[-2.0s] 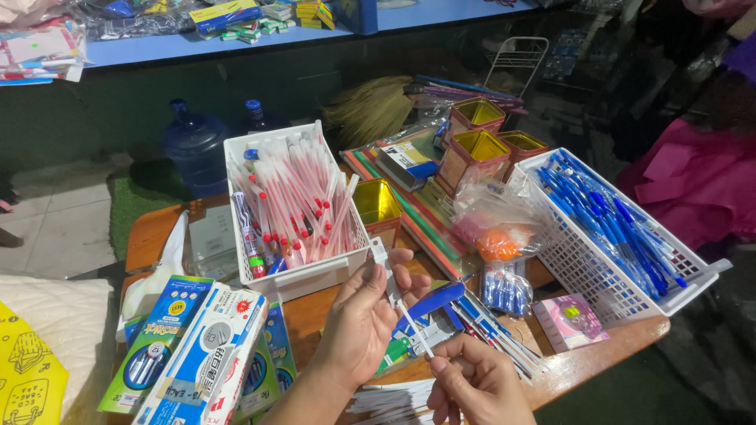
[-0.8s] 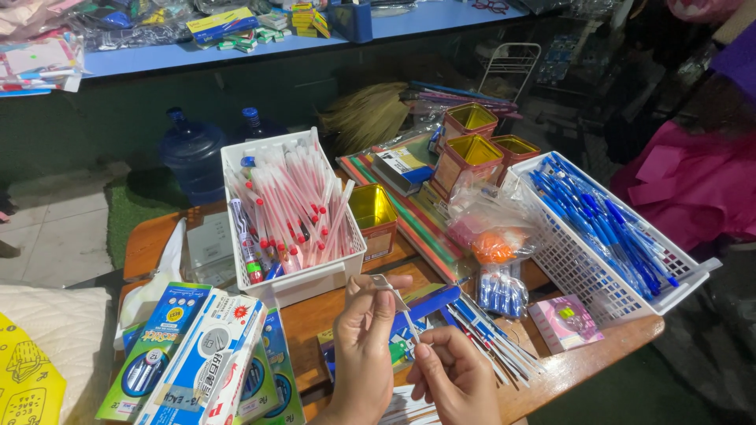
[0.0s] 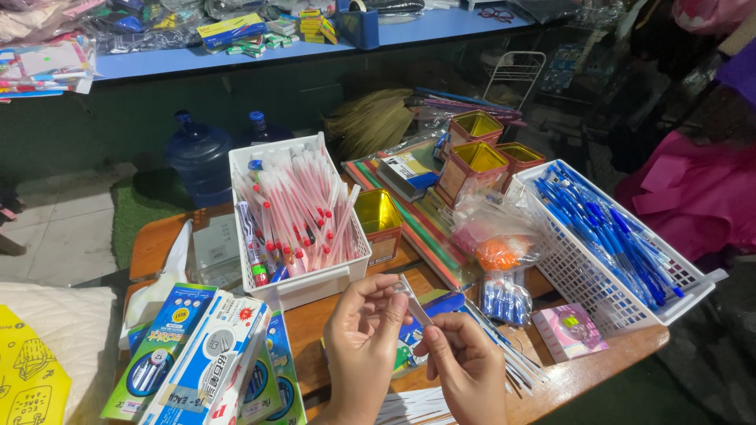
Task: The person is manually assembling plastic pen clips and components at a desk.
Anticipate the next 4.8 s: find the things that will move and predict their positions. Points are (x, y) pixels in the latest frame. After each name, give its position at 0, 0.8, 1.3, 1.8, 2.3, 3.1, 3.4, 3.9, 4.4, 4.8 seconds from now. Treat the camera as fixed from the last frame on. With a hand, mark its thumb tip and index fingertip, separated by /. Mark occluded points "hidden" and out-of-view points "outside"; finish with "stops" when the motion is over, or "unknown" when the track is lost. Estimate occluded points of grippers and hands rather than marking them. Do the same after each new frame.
white plastic clip bar: (413, 303) (417, 316) (422, 313) (433, 315) (430, 319) (420, 303) (470, 303) (485, 329) (474, 336) (474, 336)
thin white plastic strip: (423, 316) (423, 322) (427, 318) (436, 318) (434, 321) (423, 304) (473, 308) (497, 336) (499, 344) (499, 344)
left hand: (403, 300)/(396, 281) (385, 297)/(393, 302) (390, 293)/(398, 299) (402, 300)/(409, 304) (399, 301)/(407, 304) (395, 285)/(399, 288) (413, 296)/(413, 281) (408, 363)/(419, 354) (399, 341)/(401, 331) (394, 342)/(399, 331)
right hand: (429, 330)/(427, 328) (432, 331)/(429, 330) (439, 330)/(436, 330) (449, 329)/(447, 329) (448, 336)/(447, 336) (445, 337)/(442, 322) (492, 330)/(490, 322) (511, 342)/(519, 323) (427, 407)/(431, 396) (451, 394)/(442, 385)

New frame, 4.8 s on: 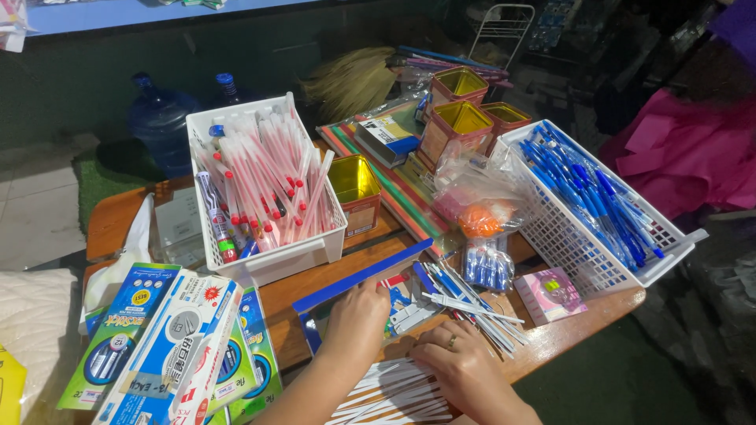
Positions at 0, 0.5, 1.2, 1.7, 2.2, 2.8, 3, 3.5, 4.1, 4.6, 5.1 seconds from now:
blue plastic clip bar: hidden hidden (390, 269) (359, 248) (348, 249) (343, 246) (339, 245) (343, 249) (379, 267) (388, 277) (384, 277)
thin white plastic strip: hidden hidden hidden hidden hidden (431, 369) (394, 318) (391, 300) (398, 291) (393, 281) (387, 277)
left hand: (371, 315)/(376, 303) (374, 308)/(378, 296) (380, 279)/(388, 266) (356, 258)/(367, 247) (352, 254)/(350, 241) (347, 250)/(346, 234) (345, 247)/(340, 235) (354, 255)/(349, 245) (379, 273)/(358, 260) (379, 275)/(356, 243) (371, 273)/(362, 247)
right hand: (428, 364)/(419, 355) (433, 365)/(426, 359) (408, 367)/(408, 360) (409, 376)/(411, 368) (405, 380)/(400, 361) (408, 369)/(408, 361) (409, 340)/(410, 332) (407, 328)/(407, 321) (405, 297)/(411, 294) (405, 297)/(406, 295) (409, 304)/(407, 295)

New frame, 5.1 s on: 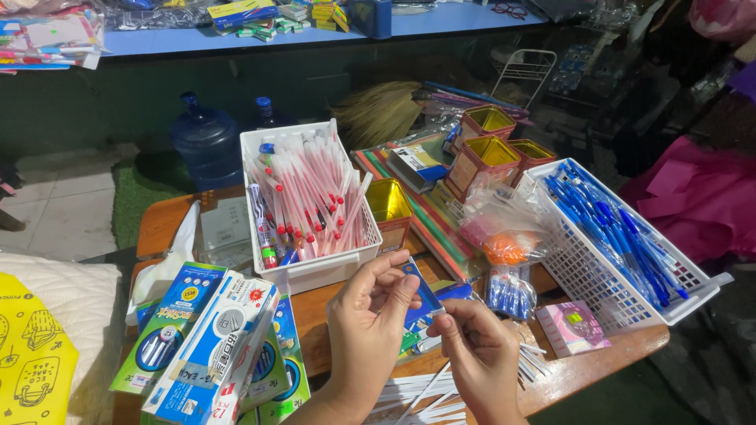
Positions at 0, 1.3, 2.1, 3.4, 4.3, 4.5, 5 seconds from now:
blue plastic clip bar: (422, 288) (421, 289) (421, 291) (431, 291) (438, 301) stops
thin white plastic strip: (425, 288) (425, 290) (425, 291) (435, 295) (442, 301) (443, 302) (442, 292)
left hand: (415, 281)/(408, 257) (412, 281)/(404, 248) (411, 282)/(403, 252) (416, 283)/(423, 282) (414, 290)/(421, 304) (417, 295)/(422, 307) (415, 286)/(425, 292)
right hand: (441, 317)/(438, 309) (441, 321)/(444, 302) (439, 319)/(445, 321) (453, 314)/(452, 315) (457, 320)/(460, 321) (459, 319)/(461, 318) (459, 315)/(460, 312)

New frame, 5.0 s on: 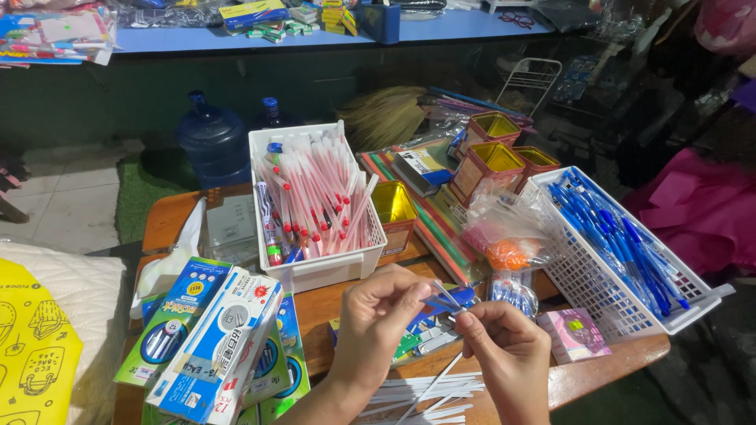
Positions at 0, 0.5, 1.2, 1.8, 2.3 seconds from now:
left hand: (422, 288)/(432, 294) (415, 276)/(422, 263) (413, 275)/(418, 275) (414, 276)/(422, 280) (416, 290)/(426, 293)

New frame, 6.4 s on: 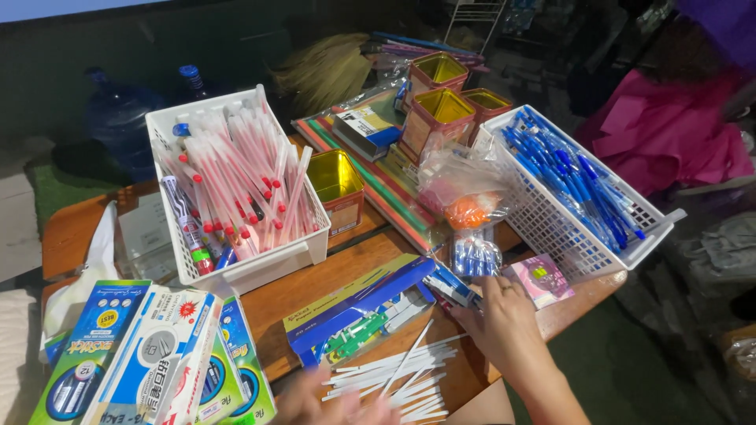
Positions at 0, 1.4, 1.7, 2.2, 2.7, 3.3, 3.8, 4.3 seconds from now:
bunch of assembled plastic clips: (452, 287) (429, 287) (442, 288) (386, 134) (331, 128) (325, 161) (351, 195) (351, 195)
blue cardboard box of clip parts: (363, 314) (354, 320) (355, 324) (360, 321) (359, 314) (360, 316) (358, 321) (346, 318)
left hand: (376, 386)/(371, 368) (319, 325)/(328, 295) (318, 326)/(327, 298) (326, 328)/(331, 316) (335, 330)/(339, 313) (333, 326)/(337, 312) (330, 326)/(336, 311) (319, 304)/(330, 280)
right hand: (454, 308)/(474, 281) (429, 306)/(448, 293) (440, 303)/(453, 295) (374, 132)/(378, 130) (331, 115)/(334, 111) (327, 171)/(334, 159) (381, 193)/(366, 157) (439, 300)/(435, 289)

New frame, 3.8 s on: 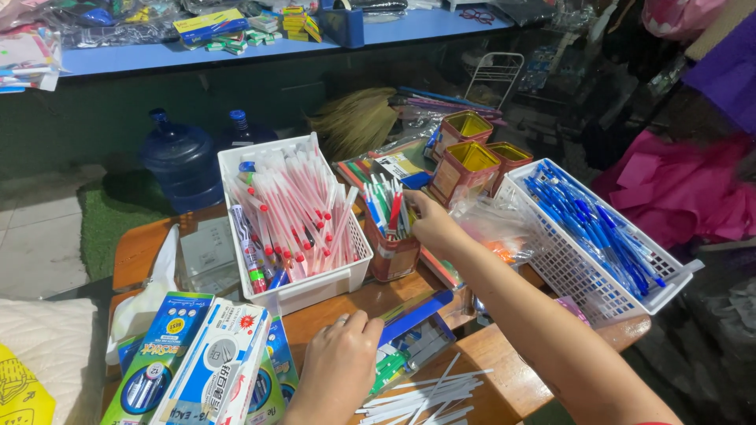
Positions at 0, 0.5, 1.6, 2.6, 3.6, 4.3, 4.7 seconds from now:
green plastic clip bar: hidden hidden hidden hidden (386, 298) (418, 320) (420, 319)
thin white plastic strip: hidden hidden hidden (459, 372) (415, 357) (423, 324) (426, 323)
left hand: (366, 347)/(373, 333) (360, 324)/(371, 301) (389, 353)/(392, 332) (369, 364)/(378, 349) (382, 290)/(371, 274) (413, 308)/(405, 300) (413, 309)/(406, 295)
right hand: (413, 228)/(400, 194) (473, 325)/(471, 314) (450, 399)/(437, 384) (436, 392)/(436, 387) (432, 385)/(431, 395) (433, 346)/(438, 329) (438, 344)/(441, 332)

